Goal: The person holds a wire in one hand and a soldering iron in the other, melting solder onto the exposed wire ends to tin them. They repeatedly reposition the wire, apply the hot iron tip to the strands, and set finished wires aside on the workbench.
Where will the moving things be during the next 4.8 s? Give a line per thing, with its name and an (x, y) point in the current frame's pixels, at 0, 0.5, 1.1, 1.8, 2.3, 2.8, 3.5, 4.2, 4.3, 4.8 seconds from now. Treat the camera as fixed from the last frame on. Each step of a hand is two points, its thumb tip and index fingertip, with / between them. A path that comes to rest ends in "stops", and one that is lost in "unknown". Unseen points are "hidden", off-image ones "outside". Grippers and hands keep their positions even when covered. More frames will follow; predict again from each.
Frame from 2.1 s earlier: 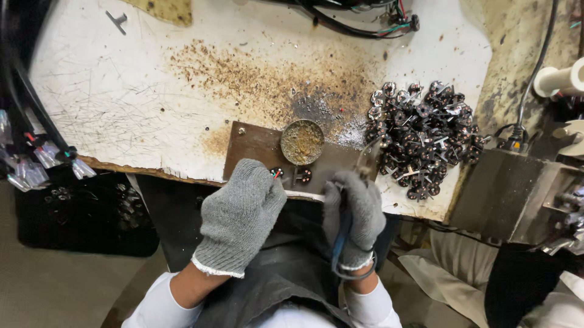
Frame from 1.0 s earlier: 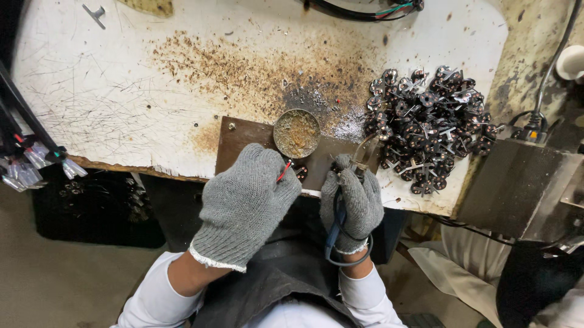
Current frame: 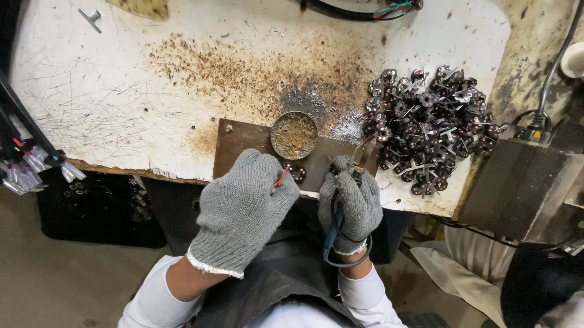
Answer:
blue-handled soldering iron: (343, 198) (343, 198) (333, 199) (331, 202) (330, 175) (356, 171) (353, 229) (351, 220) (348, 219) (347, 213)
black cable with red and green leads and round connector: (279, 179) (272, 180) (257, 184) (216, 209) hidden outside outside hidden hidden hidden
black cable with red, green and white leads: hidden hidden hidden hidden hidden hidden (295, 230) (286, 221) (293, 219) (290, 223)
left hand: (290, 180)/(276, 177) (282, 178)/(267, 178) (271, 180)/(260, 177) (228, 194)/(221, 172) unknown
right hand: (330, 175)/(337, 172) (330, 175)/(336, 173) (324, 183)/(322, 173) (320, 179)/(320, 171) (315, 162)/(318, 147) (364, 152)/(378, 136) (324, 216)/(338, 202) (312, 220)/(339, 194) (312, 222)/(339, 192) (309, 223)/(337, 186)

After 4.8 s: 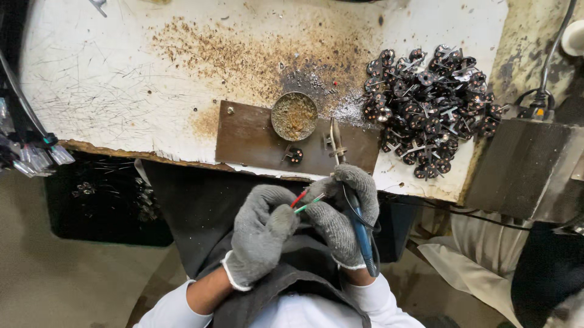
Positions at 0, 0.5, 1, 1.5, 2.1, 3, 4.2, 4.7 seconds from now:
blue-handled soldering iron: (349, 199) (358, 199) (358, 187) (370, 181) (382, 209) (365, 220) (366, 219) (361, 220)
black cable with red, green and white leads: (292, 210) (302, 214) (294, 208) (272, 158) (265, 178) (273, 179) (275, 179) (279, 181)
left hand: (289, 208)/(296, 203) (308, 217)/(306, 207) (303, 201)/(298, 202) (284, 145)/(273, 146) (284, 175)/(278, 167) (289, 176)/(282, 163) stops
right hand: (311, 209)/(338, 172) (318, 208)/(348, 172) (321, 189)/(353, 160) (337, 167)/(363, 161) (345, 191)/(352, 180) (332, 207)/(334, 191) (336, 203)/(337, 191) (331, 208)/(334, 192)

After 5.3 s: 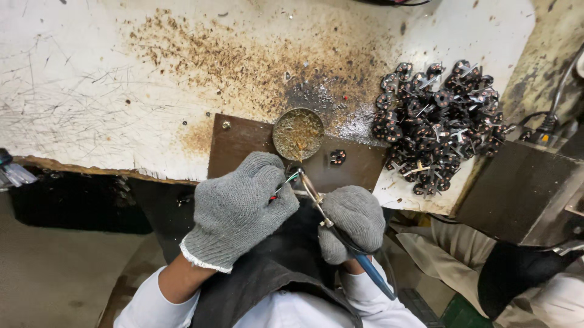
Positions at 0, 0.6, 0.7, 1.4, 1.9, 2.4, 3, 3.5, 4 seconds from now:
blue-handled soldering iron: (345, 241) (408, 223) (458, 257) (369, 181) (342, 193) (337, 196) (334, 197) (391, 189) (378, 210)
black cable with red, green and white leads: (275, 194) (275, 188) (274, 188) (236, 187) (231, 182) (231, 183) (234, 181) (236, 199) (280, 203)
small round black connector: (293, 172) (297, 169) (297, 170) (257, 166) (251, 159) (251, 159) (253, 157) (258, 178) (304, 190)
small round black connector: (338, 158) (338, 158) (338, 158) (330, 161) (294, 175) (301, 177) (323, 169) (343, 161) (343, 161)
left hand: (290, 191)/(279, 179) (290, 182)/(278, 177) (292, 181)/(277, 178) (250, 178)/(241, 176) (244, 172)/(232, 164) (248, 173)/(234, 163) (246, 170)/(234, 165) (252, 193)/(238, 192) (299, 225)/(294, 201)
right hand: (322, 222)/(327, 203) (417, 215)/(409, 194) (445, 228)/(437, 210) (338, 160)/(371, 140) (313, 180)/(344, 161) (304, 179)/(334, 163) (312, 171)/(333, 171) (361, 176)/(383, 168) (344, 208)/(353, 201)

